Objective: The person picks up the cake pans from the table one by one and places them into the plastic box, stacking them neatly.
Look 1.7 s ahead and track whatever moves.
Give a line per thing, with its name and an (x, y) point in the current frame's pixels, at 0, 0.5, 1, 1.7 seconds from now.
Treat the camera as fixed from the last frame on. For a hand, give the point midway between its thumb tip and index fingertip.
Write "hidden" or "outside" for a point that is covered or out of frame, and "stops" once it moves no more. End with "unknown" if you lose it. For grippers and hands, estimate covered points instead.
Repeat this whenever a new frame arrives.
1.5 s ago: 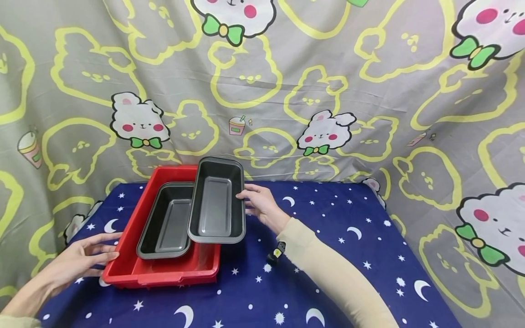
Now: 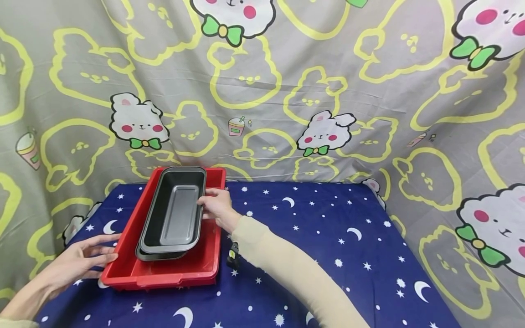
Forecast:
dark gray rectangular cake pan: (176, 210) (169, 215) (167, 217) (167, 220)

